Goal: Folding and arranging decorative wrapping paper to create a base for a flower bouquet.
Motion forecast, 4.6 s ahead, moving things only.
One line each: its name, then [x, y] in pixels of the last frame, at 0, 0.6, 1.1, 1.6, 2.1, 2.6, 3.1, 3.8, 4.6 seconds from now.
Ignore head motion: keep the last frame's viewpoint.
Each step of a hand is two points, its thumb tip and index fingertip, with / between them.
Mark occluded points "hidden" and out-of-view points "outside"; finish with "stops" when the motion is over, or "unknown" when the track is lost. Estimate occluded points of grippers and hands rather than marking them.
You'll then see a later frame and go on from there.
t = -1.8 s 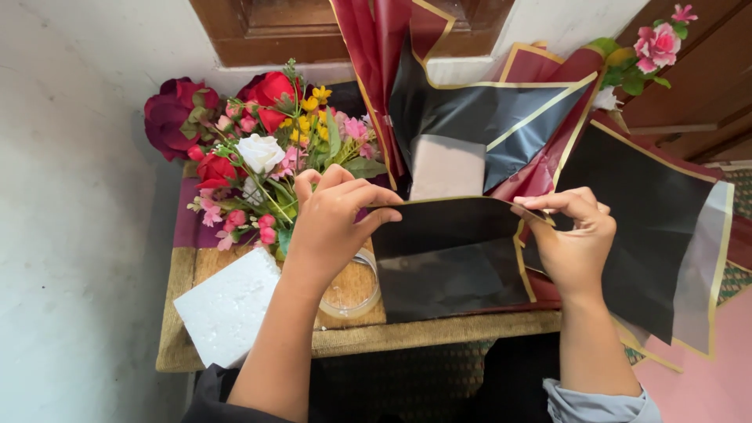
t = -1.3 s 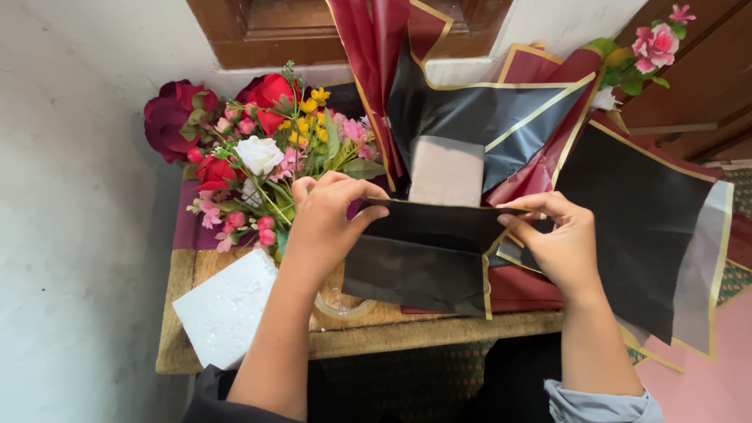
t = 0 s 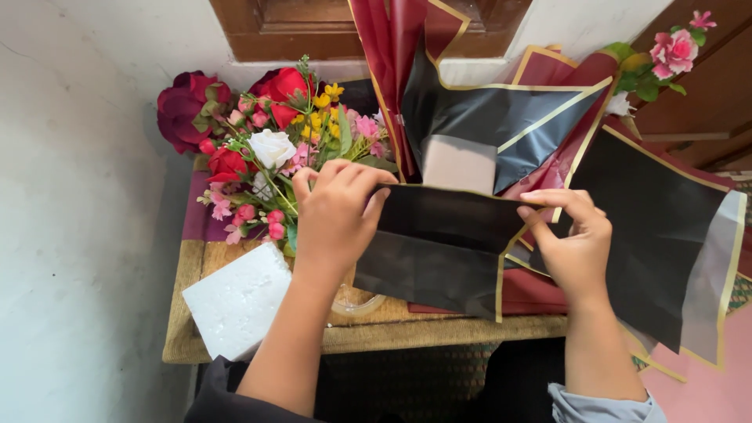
black wrapping paper sheet with gold edge: [435, 248] [441, 270] [435, 289] [438, 296] [440, 276] [432, 285] [430, 290] [428, 302] [422, 318]
left hand: [385, 193]/[392, 184] [395, 212]/[415, 213] [405, 219]/[405, 226] [397, 228]/[409, 229] [406, 211]/[413, 220] [397, 216]/[405, 222] [396, 234]/[407, 224] [390, 257]/[389, 245] [397, 264]/[385, 257]
right hand: [517, 211]/[526, 202] [518, 211]/[506, 216] [487, 242]/[472, 234] [483, 246]/[470, 239] [495, 244]/[481, 228] [493, 245]/[476, 233] [481, 249]/[471, 238] [460, 272]/[464, 273] [468, 276]/[464, 265]

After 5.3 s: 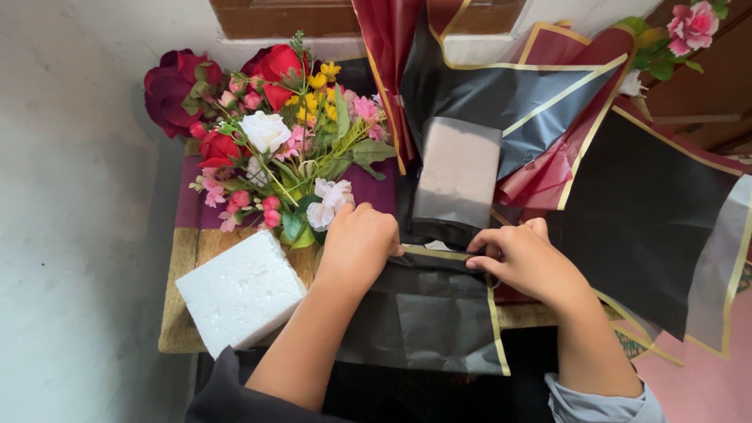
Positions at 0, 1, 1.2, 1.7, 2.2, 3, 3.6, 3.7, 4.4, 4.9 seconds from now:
black wrapping paper sheet with gold edge: [423, 310] [420, 302] [428, 289] [442, 283] [449, 280] [463, 278] [454, 261] [451, 258] [453, 267] [441, 244]
left hand: [397, 253]/[387, 248] [393, 246]/[393, 240] [404, 240]/[402, 233] [437, 241]/[430, 229] [443, 239]/[432, 232] [454, 249]/[459, 215] [443, 217]/[431, 222] [438, 211]/[422, 215] [448, 219]/[431, 218] [429, 209]/[411, 204]
right hand: [472, 266]/[471, 255] [479, 252]/[484, 250] [480, 250]/[482, 236] [465, 246]/[466, 234] [471, 245]/[472, 237] [480, 241]/[481, 233] [476, 237]/[479, 225] [482, 234]/[486, 221] [486, 233]/[486, 224] [501, 229]/[506, 187]

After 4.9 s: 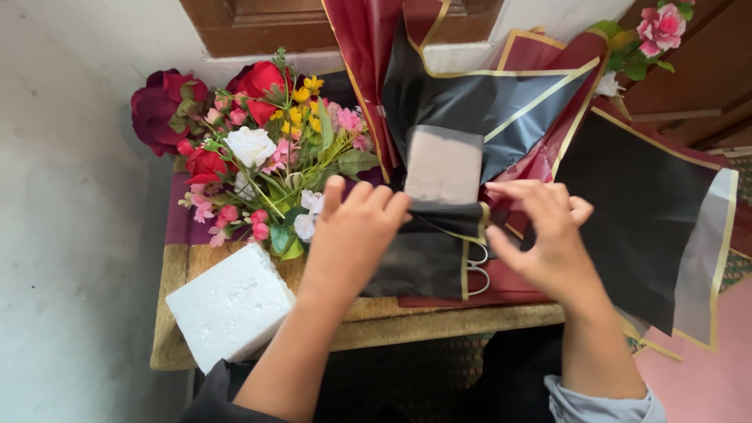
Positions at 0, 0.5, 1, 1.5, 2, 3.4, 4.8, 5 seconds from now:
black wrapping paper sheet with gold edge: [425, 251] [435, 273] [426, 252] [443, 284] [406, 220] [409, 233] [415, 243] [416, 235]
left hand: [413, 217]/[394, 213] [434, 224]/[417, 235] [379, 200]/[367, 198] [459, 232]/[443, 221] [403, 171]/[378, 175] [388, 182]/[360, 191] [398, 192]/[381, 195] [385, 189]/[373, 185]
right hand: [484, 233]/[486, 193] [451, 238]/[447, 221] [474, 220]/[473, 217] [462, 235]/[461, 230] [452, 162]/[460, 160] [456, 181]/[472, 187] [435, 201]/[440, 193] [446, 193]/[451, 186]

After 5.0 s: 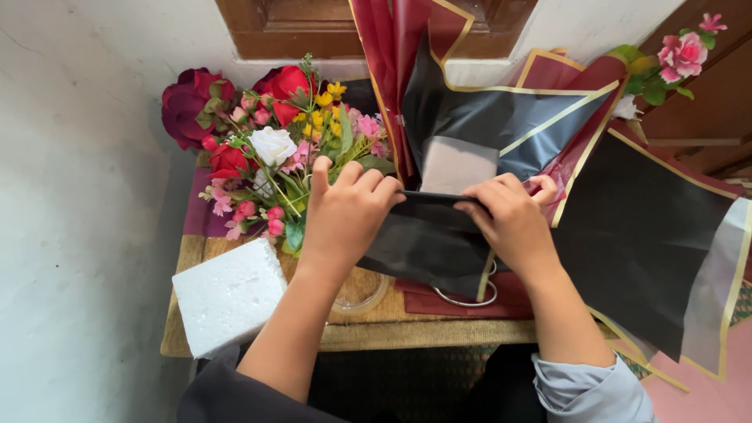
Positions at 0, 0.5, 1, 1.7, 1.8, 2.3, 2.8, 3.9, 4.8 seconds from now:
black wrapping paper sheet with gold edge: [428, 242] [425, 238] [432, 255] [433, 228] [430, 237] [443, 234] [435, 253] [429, 227] [436, 233]
left hand: [400, 195]/[388, 191] [400, 195]/[388, 193] [422, 206]/[410, 207] [401, 197]/[389, 193] [414, 203]/[401, 201] [400, 192]/[395, 192] [444, 207]/[426, 200] [416, 182]/[400, 176] [419, 185]/[398, 196]
right hand: [459, 203]/[465, 196] [446, 212]/[448, 184] [446, 210]/[445, 206] [473, 197]/[481, 176] [455, 208]/[462, 180] [467, 202]/[471, 198] [442, 207]/[445, 200] [445, 186]/[451, 176] [456, 197]/[477, 189]

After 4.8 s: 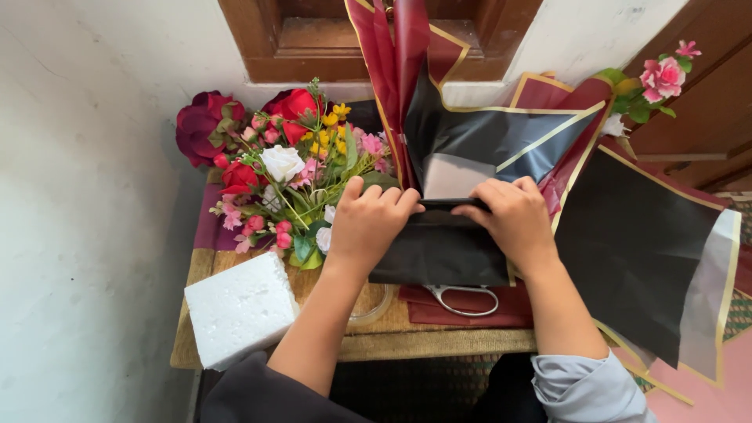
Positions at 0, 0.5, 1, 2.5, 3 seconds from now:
black wrapping paper sheet with gold edge: [437, 243] [443, 229] [441, 253] [447, 235] [459, 237]
left hand: [420, 198]/[400, 208] [406, 199]/[388, 197] [434, 215]/[414, 217] [399, 204]/[395, 195] [405, 200]/[396, 188]
right hand: [456, 209]/[475, 202] [488, 193]/[492, 191] [457, 222]/[458, 203] [502, 206]/[503, 199] [514, 211]/[519, 190]

